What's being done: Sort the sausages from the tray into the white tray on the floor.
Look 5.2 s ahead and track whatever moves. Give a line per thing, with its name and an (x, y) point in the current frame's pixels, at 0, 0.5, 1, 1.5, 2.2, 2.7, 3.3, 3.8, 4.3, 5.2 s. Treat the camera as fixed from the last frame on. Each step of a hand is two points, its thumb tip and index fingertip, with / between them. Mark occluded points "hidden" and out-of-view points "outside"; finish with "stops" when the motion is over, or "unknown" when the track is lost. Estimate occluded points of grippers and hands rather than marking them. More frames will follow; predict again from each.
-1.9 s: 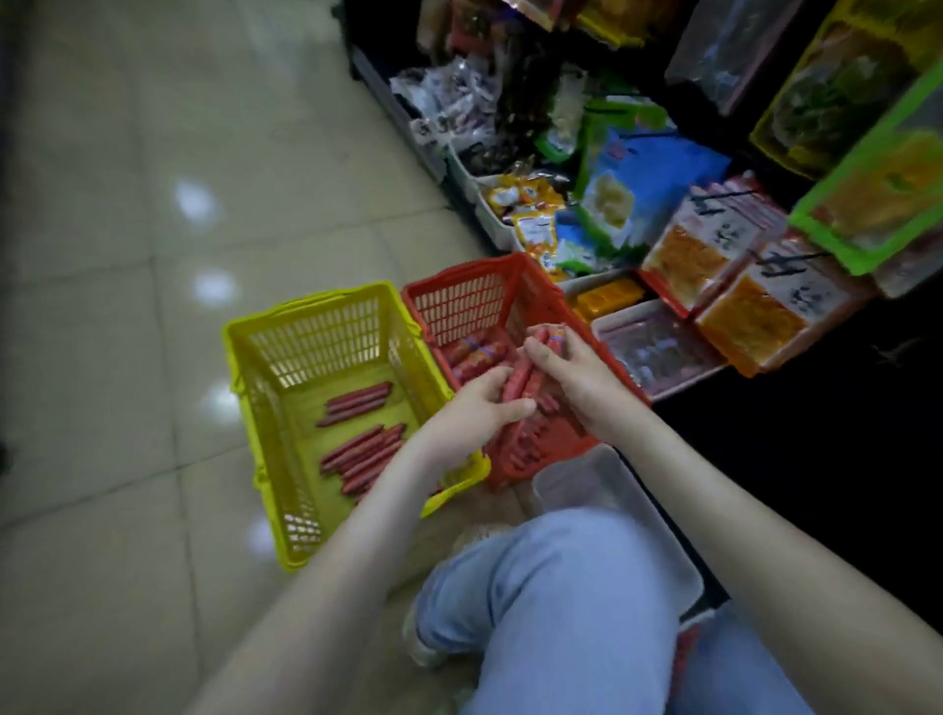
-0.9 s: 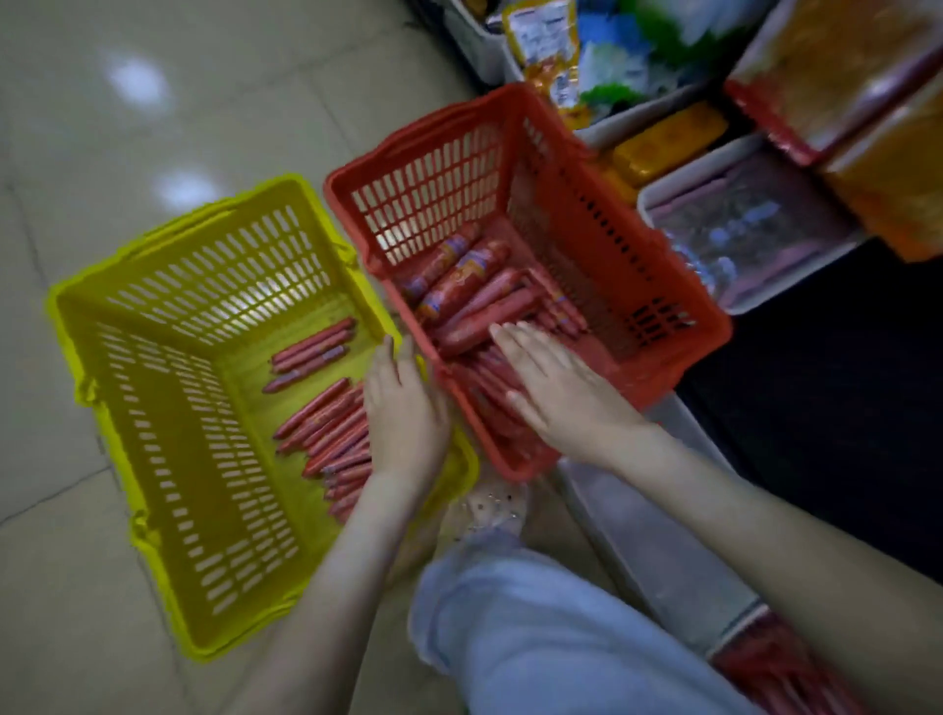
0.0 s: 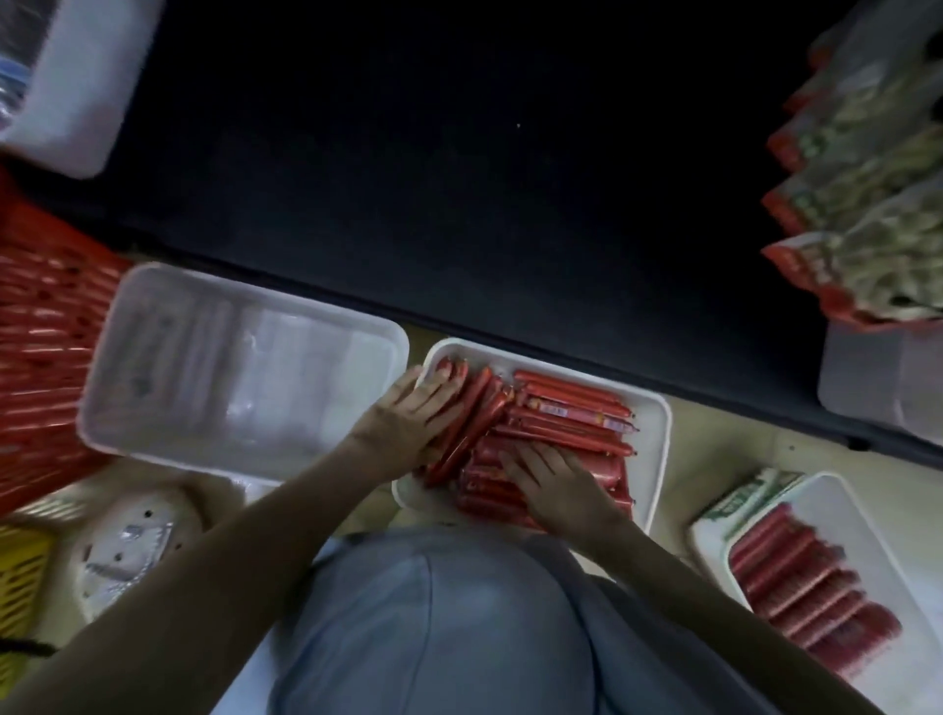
bunch of three red sausages: hidden (489, 382) (497, 383) (494, 344) hidden hidden outside outside outside hidden
left hand: (441, 437)/(455, 393) (403, 407)/(410, 359) (393, 399)/(400, 349) (420, 360)/(434, 333) unknown
right hand: (540, 501)/(515, 460) (485, 431)/(456, 407) (464, 415)/(445, 400) (509, 399)/(520, 361) unknown

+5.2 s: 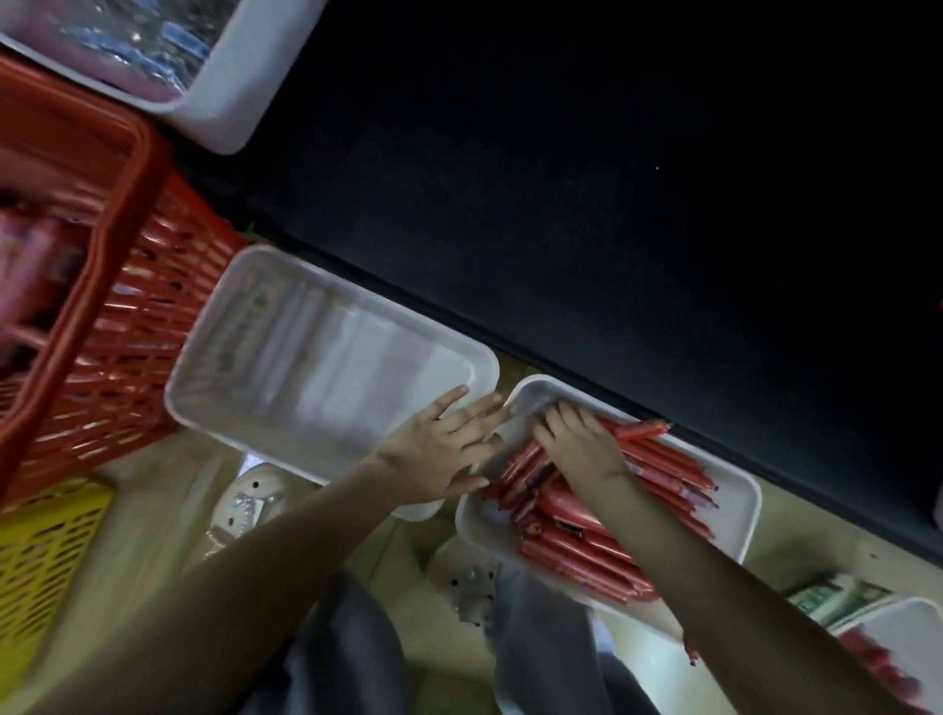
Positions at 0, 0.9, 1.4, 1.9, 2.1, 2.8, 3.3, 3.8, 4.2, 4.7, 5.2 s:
pair of thin red sausages: hidden hidden hidden (516, 461) (546, 459) hidden hidden hidden outside outside (64, 347)
right hand: (575, 472)/(557, 438) (523, 478)/(516, 457) unknown

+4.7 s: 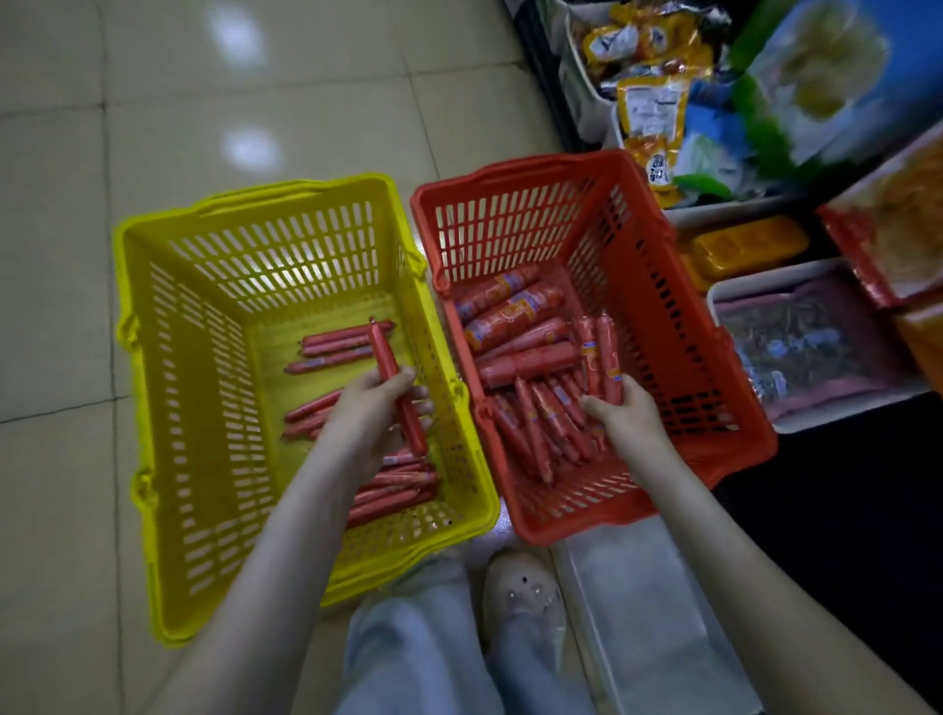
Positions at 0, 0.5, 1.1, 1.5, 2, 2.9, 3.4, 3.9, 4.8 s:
pair of thin red sausages: (600, 361) (536, 417) (528, 470) hidden hidden hidden hidden hidden hidden
thin red sausage: (398, 388) (405, 409) (343, 443) hidden hidden hidden hidden hidden hidden
left hand: (413, 372)/(416, 373) (423, 401)/(422, 395) (407, 456)/(410, 411) outside outside outside outside outside outside
right hand: (579, 401)/(584, 382) (532, 443)/(539, 411) (596, 457)/(595, 392) outside outside outside outside outside outside

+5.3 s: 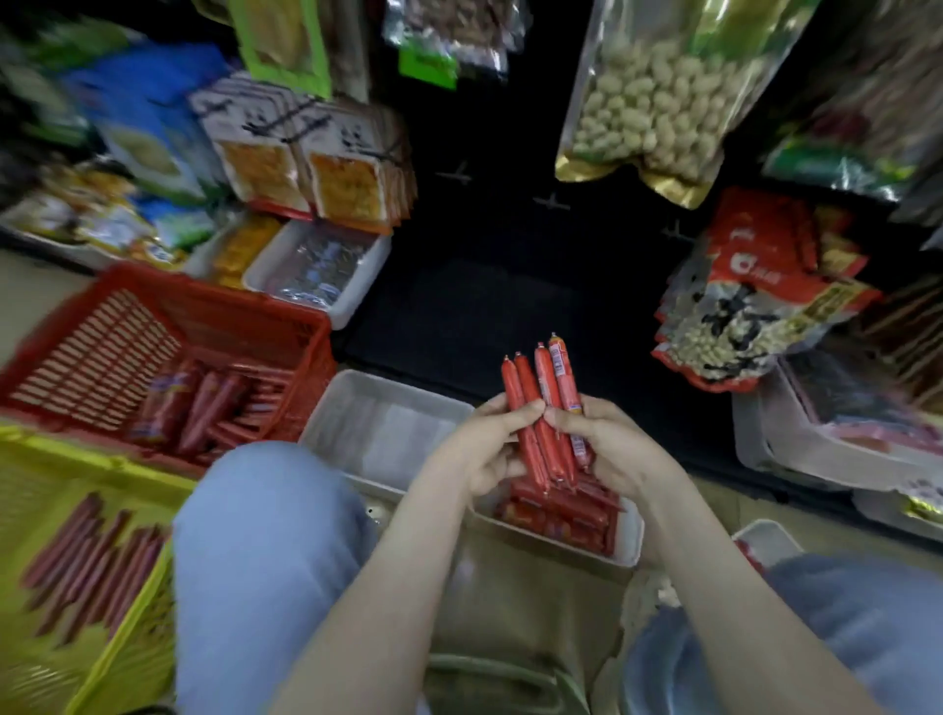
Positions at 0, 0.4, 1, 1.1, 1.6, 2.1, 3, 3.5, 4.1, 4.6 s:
bunch of four red sausages: (545, 414) (367, 402) outside outside outside (114, 587) hidden hidden hidden hidden
thick red sausage: (563, 503) (563, 503) (563, 503) (563, 503) (563, 503) (563, 503) (563, 503) (563, 503) (534, 512) (476, 472)
left hand: (547, 408)/(553, 398) (367, 401)/(375, 359) outside outside outside (120, 588)/(86, 588) (429, 437)/(437, 415) (451, 509)/(471, 478) (511, 497)/(520, 462) (460, 482)/(458, 451)
right hand: (542, 411)/(528, 405) (351, 419)/(338, 399) outside outside (53, 546)/(12, 560) (156, 574)/(120, 562) (514, 437)/(514, 416) (545, 507)/(545, 471) (531, 517)/(531, 489) (543, 543)/(519, 523)

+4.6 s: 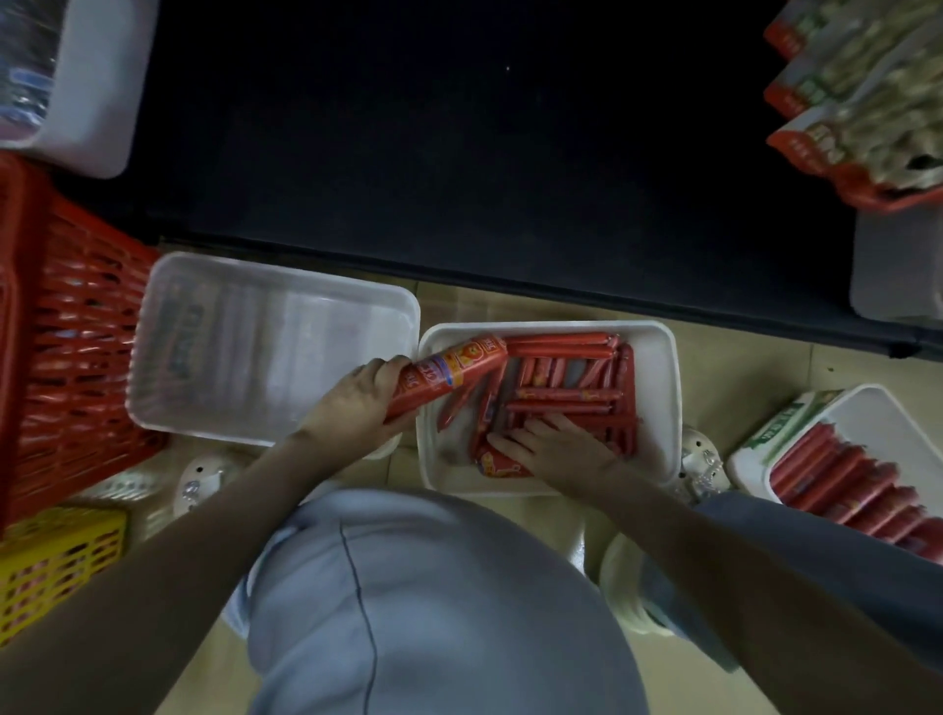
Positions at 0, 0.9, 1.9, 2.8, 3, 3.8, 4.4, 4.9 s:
thick red sausage: (439, 374) (409, 341) hidden outside outside outside stops
thick red sausage: (530, 458) (544, 406) hidden outside outside outside stops
left hand: (411, 419)/(400, 367) (365, 387)/(349, 337) unknown
right hand: (545, 467)/(509, 441) (546, 446)/(484, 394) unknown

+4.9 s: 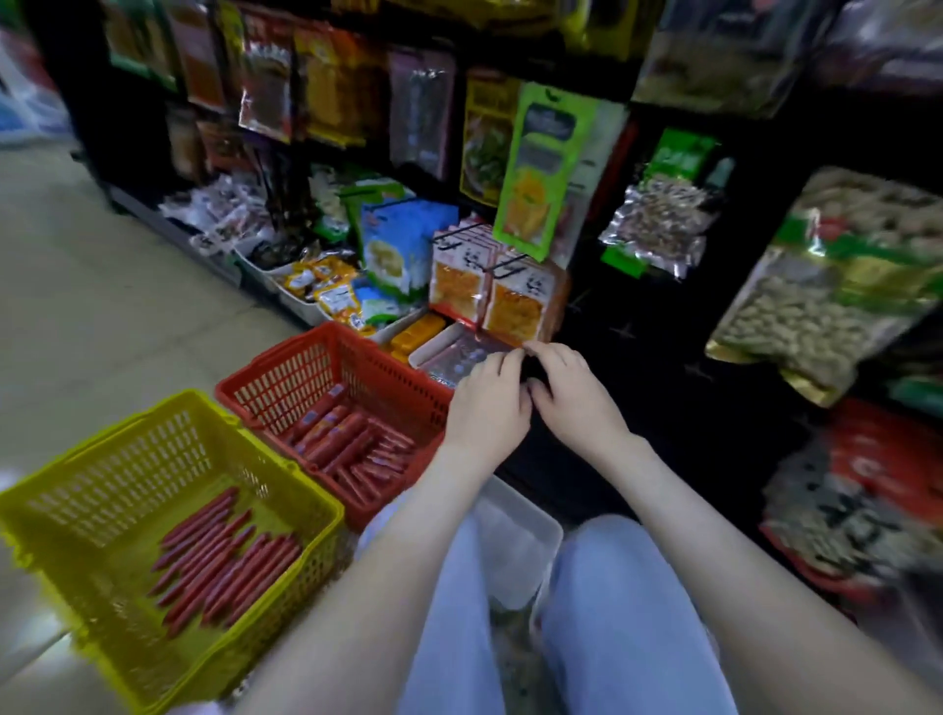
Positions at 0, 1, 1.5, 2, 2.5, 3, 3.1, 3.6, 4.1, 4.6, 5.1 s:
white tray of red sausages: (628, 631) (628, 631) (628, 631) outside (589, 714) stops
handful of thin red sausages: hidden hidden hidden hidden (609, 673) (622, 707) (626, 681) (737, 610) (725, 581) (741, 538) (790, 535)
left hand: (522, 385)/(519, 351) (586, 662)/(605, 613) (576, 669)/(589, 626) (574, 666)/(583, 643) (563, 658)/(558, 610) (569, 676)/(579, 616) (587, 664)/(581, 598) (721, 628)/(719, 635) (731, 614)/(724, 599) (731, 553)/(736, 547) (779, 582)/(786, 570)
right hand: (532, 377)/(525, 338) (660, 699)/(659, 655) (619, 706)/(614, 693) outside (578, 691)/(604, 647) outside/(597, 690) outside/(615, 678) (727, 571)/(737, 567) (741, 533)/(718, 523) (759, 502)/(733, 487) (913, 483)/(877, 464)

